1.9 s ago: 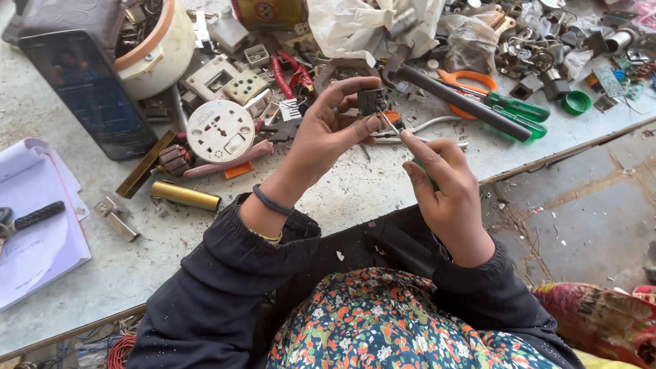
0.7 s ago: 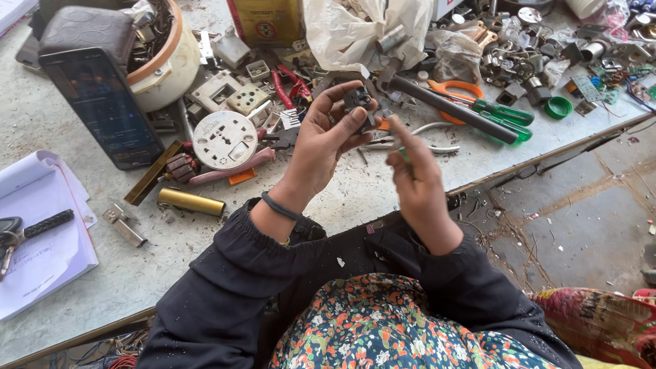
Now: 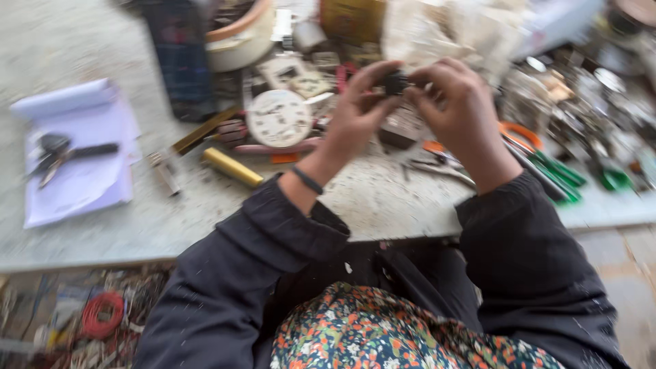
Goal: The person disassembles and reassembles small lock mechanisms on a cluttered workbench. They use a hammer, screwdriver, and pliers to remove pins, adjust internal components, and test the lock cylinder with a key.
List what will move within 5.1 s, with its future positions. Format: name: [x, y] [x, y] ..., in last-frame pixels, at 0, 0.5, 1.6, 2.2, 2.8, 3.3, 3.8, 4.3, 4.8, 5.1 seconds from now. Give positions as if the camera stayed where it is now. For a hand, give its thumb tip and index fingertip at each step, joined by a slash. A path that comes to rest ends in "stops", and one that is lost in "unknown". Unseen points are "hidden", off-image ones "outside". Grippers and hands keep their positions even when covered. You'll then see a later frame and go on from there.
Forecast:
small black plastic switch mechanism: [395, 81] [390, 76] [381, 90] [393, 103] [394, 95] [397, 94] [376, 87] [376, 87] [387, 94] [388, 102]
tiny metal contact piece: hidden hidden hidden [419, 83] [425, 80] [434, 81] [424, 86] [423, 85] hidden hidden
left hand: [396, 101]/[394, 60] [389, 92]/[395, 54] [389, 100]/[392, 80] [400, 121]/[410, 85] [396, 112]/[408, 73] [400, 109]/[409, 75] [377, 100]/[382, 70] [375, 96]/[379, 71] [388, 101]/[393, 80] [393, 105]/[398, 86]
right hand: [409, 92]/[413, 79] [406, 84]/[412, 84] [396, 96]/[397, 89] [434, 71]/[432, 69] [440, 77]/[433, 73] [446, 77]/[440, 76] [435, 84]/[426, 77] [434, 80]/[416, 75] [644, 22]/[644, 19] outside

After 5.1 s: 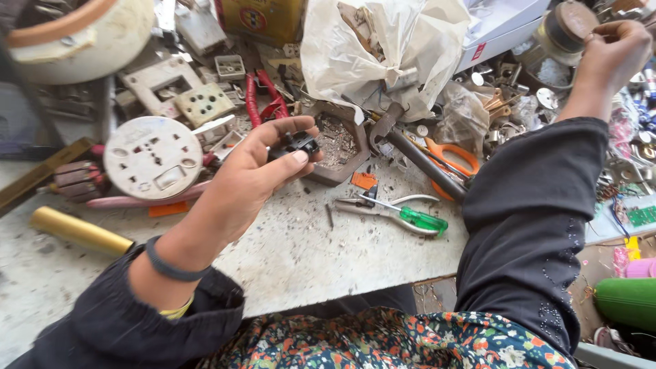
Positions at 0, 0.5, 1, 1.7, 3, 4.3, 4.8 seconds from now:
hammer with dark handle: [428, 166] [428, 166] [428, 166] [428, 166] [428, 166] [461, 152] [422, 127]
left hand: [301, 154]/[311, 124] [294, 145]/[304, 119] [292, 146]/[304, 122] [304, 163]/[314, 114] [290, 155]/[297, 136] [294, 153]/[295, 129] [294, 157]/[294, 126]
right hand: [595, 41]/[601, 31] [612, 14]/[607, 14] [585, 36]/[603, 23] [522, 24]/[538, 3] [310, 164]/[313, 142] [409, 148]/[409, 126] [390, 149]/[386, 150]

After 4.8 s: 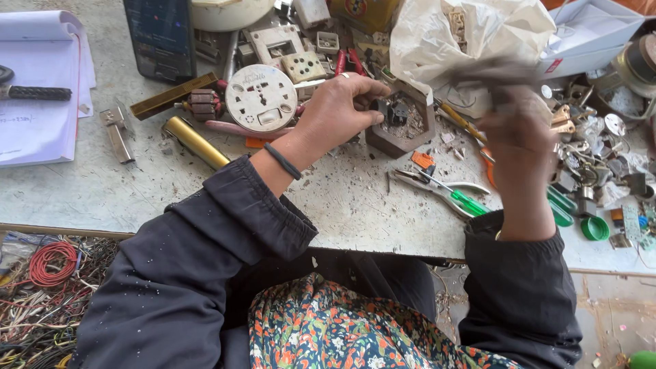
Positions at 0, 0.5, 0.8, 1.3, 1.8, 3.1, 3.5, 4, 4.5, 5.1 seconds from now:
small black plastic switch mechanism: [395, 111] [395, 109] [384, 106] [395, 108] [379, 106] [395, 104] [392, 92] [387, 86] [393, 99] [384, 96]
hammer with dark handle: [512, 103] [485, 141] [480, 149] [538, 105] [476, 149] [500, 138] [503, 155] [512, 161] stops
left hand: [380, 119]/[387, 91] [385, 117]/[390, 88] [386, 117]/[392, 89] [384, 114]/[388, 92] [386, 111]/[394, 84] [382, 107]/[386, 83] [374, 88]/[386, 81] [371, 74]/[380, 80] [380, 90]/[385, 85] [388, 110]/[394, 88]
right hand: [476, 120]/[471, 122] [461, 130]/[462, 125] [462, 141]/[461, 132] [501, 108]/[497, 102] [450, 129]/[456, 121] [475, 115]/[483, 95] [461, 130]/[469, 113] [396, 101]/[395, 74] [406, 99]/[399, 83] [399, 114]/[397, 102]

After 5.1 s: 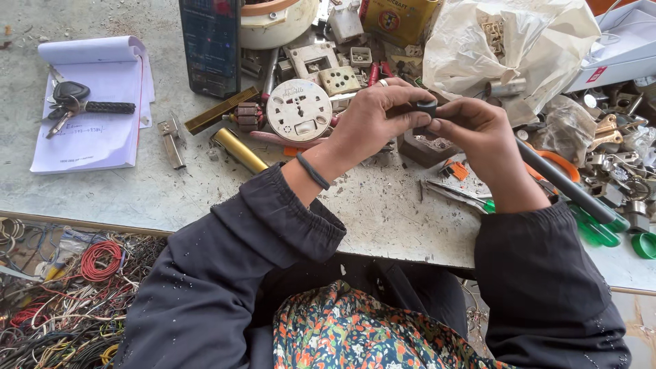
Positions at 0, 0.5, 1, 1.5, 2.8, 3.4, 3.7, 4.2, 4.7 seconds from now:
small black plastic switch mechanism: [422, 108] [422, 121] [440, 100] [443, 105] [449, 110] [453, 125] [451, 125] [444, 110] [440, 105]
left hand: [427, 121]/[433, 100] [427, 124]/[437, 103] [430, 121]/[433, 86] [426, 114]/[436, 91] [440, 121]/[448, 90] [440, 135]/[453, 112] [443, 135]/[449, 110] [435, 109]/[434, 95] [409, 89]/[409, 80]
right hand: [436, 125]/[434, 114] [439, 126]/[432, 117] [454, 107]/[447, 98] [443, 114]/[458, 97] [479, 112]/[462, 104] [457, 123]/[474, 118] [455, 126]/[471, 119] [437, 123]/[445, 107] [443, 117]/[447, 101]

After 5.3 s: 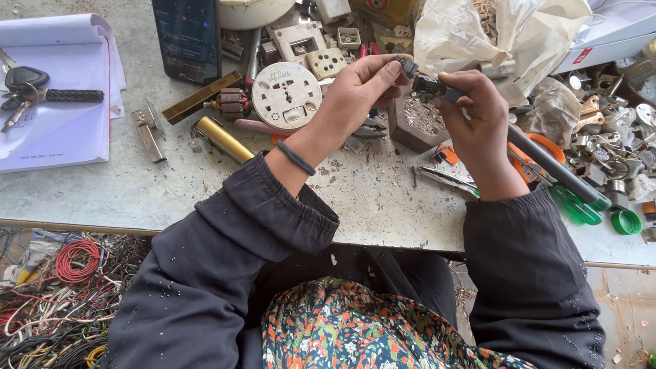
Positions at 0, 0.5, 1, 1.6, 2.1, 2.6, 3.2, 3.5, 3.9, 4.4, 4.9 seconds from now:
small black plastic switch mechanism: [436, 88] [453, 77] [442, 87] [414, 53] [371, 74] [384, 93] hidden hidden hidden hidden hidden
small black plastic cover piece: [406, 68] [406, 66] [376, 53] hidden hidden hidden hidden hidden hidden hidden hidden
left hand: [396, 66]/[412, 60] [394, 59]/[403, 75] [392, 59]/[381, 28] [391, 56]/[399, 61] [374, 50]/[383, 49] [419, 97]/[419, 91] [411, 84]/[414, 81] [377, 42]/[370, 42] outside outside outside
right hand: [440, 98]/[445, 80] [452, 89]/[460, 79] [442, 99]/[448, 86] [404, 134]/[410, 121] [409, 131]/[407, 123] [439, 106]/[460, 96] [433, 106]/[433, 95] [433, 99]/[435, 98] [441, 93]/[447, 89] [471, 82]/[471, 78] [557, 52]/[567, 54]

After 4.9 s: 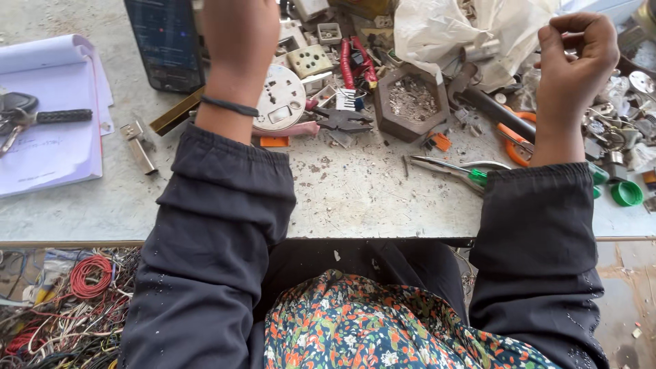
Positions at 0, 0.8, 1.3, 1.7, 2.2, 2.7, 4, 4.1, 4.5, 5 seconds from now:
rectangular white switch plate: [288, 39] [281, 51] [280, 24] [277, 27] [277, 27] [280, 28] [265, 26] stops
left hand: outside [259, 54]/[252, 39] [255, 9]/outside [336, 54]/[332, 54] [310, 62]/[312, 46] [260, 68]/[268, 34] [274, 68]/[282, 64] [275, 76]/[282, 74] [290, 84]/[302, 84] [347, 76]/[351, 48]
right hand: [546, 29]/[556, 30] [524, 51]/[530, 46] [523, 56]/[529, 52] [520, 55]/[526, 53] [517, 61]/[524, 55] [512, 69]/[515, 61] [514, 71]/[516, 62] [514, 71]/[515, 63] [512, 69]/[514, 61] [529, 41]/[527, 38]

